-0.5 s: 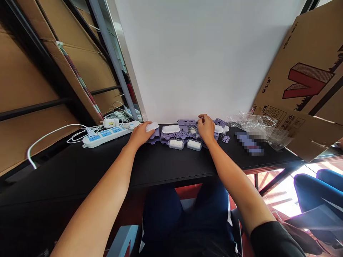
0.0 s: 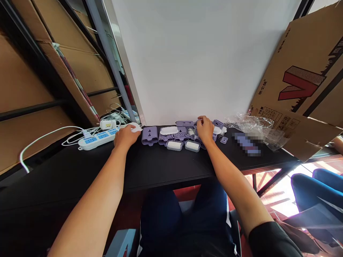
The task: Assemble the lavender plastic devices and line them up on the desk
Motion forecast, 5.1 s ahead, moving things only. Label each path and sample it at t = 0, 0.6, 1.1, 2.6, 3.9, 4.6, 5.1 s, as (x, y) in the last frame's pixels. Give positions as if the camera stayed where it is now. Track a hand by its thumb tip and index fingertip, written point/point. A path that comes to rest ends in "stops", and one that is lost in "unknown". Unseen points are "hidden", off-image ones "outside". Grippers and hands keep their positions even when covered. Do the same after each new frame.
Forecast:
white oval brush pad: (136, 128) (129, 133) (122, 139) stops
lavender plastic shell: (150, 135) (151, 135) (152, 134) (138, 118) (142, 114) (144, 115) (156, 120)
white roller insert: (174, 145) (174, 145) (174, 145) (171, 149) (163, 150) (177, 137) (185, 127)
clear plastic cap: (174, 146) (174, 146) (174, 146) (171, 150) (163, 151) (174, 146) (175, 148)
left hand: (139, 132)/(134, 128) (152, 129)/(149, 127) (158, 135)/(151, 127) (142, 114)/(146, 114) (154, 123)/(134, 105) (155, 123)/(135, 105) (157, 127)/(152, 110)
right hand: (201, 122)/(197, 119) (201, 122)/(198, 118) (194, 122)/(192, 118) (168, 150)/(170, 146) (157, 156)/(163, 150) (166, 142)/(175, 140) (178, 129)/(180, 123)

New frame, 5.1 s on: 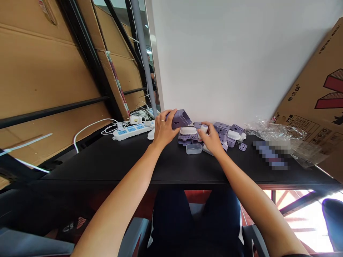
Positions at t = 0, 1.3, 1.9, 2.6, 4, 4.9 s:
lavender plastic shell: (181, 119) (193, 129) (193, 129) (193, 128) hidden (194, 131)
clear plastic cap: (193, 148) (193, 148) (193, 148) (193, 148) (188, 152) (206, 128)
left hand: (178, 126)/(176, 109) (186, 135)/(193, 119) stops
right hand: (198, 130)/(200, 125) (201, 127)/(205, 119) (201, 126)/(201, 117) (202, 126)/(199, 118) (187, 158)/(184, 149) (209, 121)/(204, 119)

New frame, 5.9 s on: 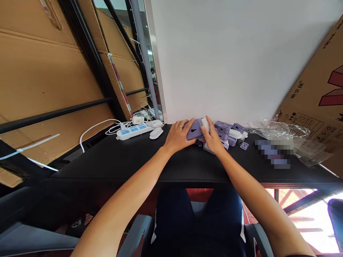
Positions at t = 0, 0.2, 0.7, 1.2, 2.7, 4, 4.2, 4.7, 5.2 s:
white oval brush pad: (156, 133) (156, 133) (156, 133) (156, 133) (176, 118) (171, 119) stops
lavender plastic shell: (195, 130) (194, 129) (150, 118) (136, 117) (166, 119) stops
white roller insert: (204, 124) (204, 124) (142, 108) (123, 111) (159, 104) hidden hidden hidden (160, 106)
clear plastic cap: (205, 124) (204, 124) (142, 107) (122, 111) (159, 104) (167, 108) (168, 108) (166, 108) (160, 105)
left hand: (194, 137)/(194, 119) (194, 135)/(192, 117) (140, 114)/(155, 117) (126, 114)/(133, 110) (161, 111)/(163, 108) (161, 111)/(171, 113) (162, 112)/(172, 114) (160, 111)/(170, 113) (161, 111)/(164, 110)
right hand: (201, 126)/(205, 115) (199, 128)/(205, 115) (200, 134)/(197, 132) (159, 145)/(157, 139) (175, 121)/(177, 116) (170, 131)/(171, 114) (171, 131)/(172, 114) (169, 130)/(172, 115) (171, 128)/(174, 118)

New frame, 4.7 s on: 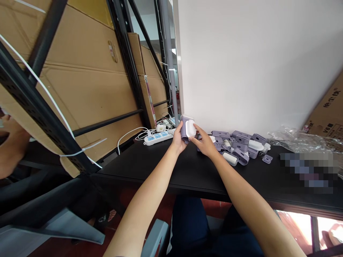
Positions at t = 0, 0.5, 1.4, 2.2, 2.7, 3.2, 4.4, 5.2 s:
white oval brush pad: (191, 128) (192, 128) (195, 129) (192, 126) (184, 123) (183, 129) hidden (185, 138)
lavender plastic shell: (185, 129) (185, 127) (187, 128) (187, 128) (186, 131) (185, 135) hidden (182, 140)
left hand: (183, 121)/(190, 123) (183, 121)/(186, 120) (187, 122)/(186, 117) (184, 120)/(195, 121) (178, 122)/(185, 123) (180, 129)/(186, 129) unknown
right hand: (190, 138)/(192, 124) (191, 136)/(194, 127) (193, 134)/(196, 127) (190, 135)/(197, 123) (215, 129)/(213, 128) (203, 144)/(203, 138) (214, 145)/(216, 145) (210, 136)/(218, 139)

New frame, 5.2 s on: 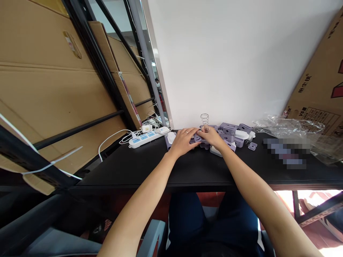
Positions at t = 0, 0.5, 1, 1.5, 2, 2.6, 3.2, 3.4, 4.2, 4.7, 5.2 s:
metal coil spring: (204, 121) (190, 130) (191, 132) (192, 133) (194, 133) (195, 133) (195, 133) (196, 133) (196, 133) (197, 133) (194, 133)
small lavender plate: hidden (183, 125) (188, 128) (189, 129) (191, 130) (191, 131) (190, 130) (190, 130) (193, 132) (192, 132) (188, 132)
left hand: (201, 141)/(200, 130) (179, 121)/(184, 117) (186, 127)/(191, 124) (187, 127)/(192, 124) (189, 128)/(193, 125) (190, 129)/(194, 126) (190, 133)/(194, 126) (191, 134)/(195, 127) (194, 133)/(196, 128) (192, 133)/(192, 125) (191, 134)/(191, 128)
right hand: (196, 130)/(204, 132) (193, 134)/(191, 131) (190, 135)/(192, 136) (193, 135)/(193, 136) (193, 135)/(193, 133) (194, 135)/(195, 135) (194, 135)/(195, 135) (194, 135)/(197, 136) (195, 135)/(198, 137) (195, 135)/(198, 137) (193, 136)/(196, 139)

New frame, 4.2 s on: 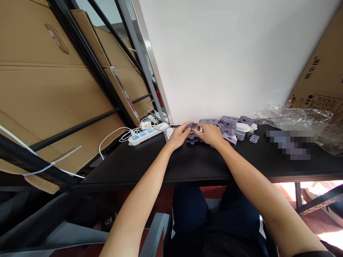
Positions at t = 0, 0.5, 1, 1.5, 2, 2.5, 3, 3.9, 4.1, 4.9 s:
metal coil spring: (195, 128) (196, 128) (193, 128) (195, 123) (183, 118) (189, 117) (170, 111) (193, 118) (194, 121) (194, 121)
small lavender plate: (191, 126) (191, 127) (187, 127) (191, 128) (192, 128) (190, 126) (178, 124) (182, 123) (182, 125) (182, 126)
left hand: (192, 128)/(194, 122) (191, 128)/(191, 119) (189, 129)/(190, 123) (191, 126)/(191, 119) (189, 125)/(191, 119) (188, 126)/(187, 119) (177, 123)/(178, 119) (185, 125)/(185, 122) stops
right hand: (194, 130)/(197, 131) (194, 130)/(198, 131) (192, 131)/(195, 134) (196, 125)/(195, 128) (194, 125)/(195, 128) (195, 128)/(192, 121) (220, 118)/(217, 117) (226, 133)/(224, 127) (224, 129)/(224, 125) (224, 121)/(224, 126)

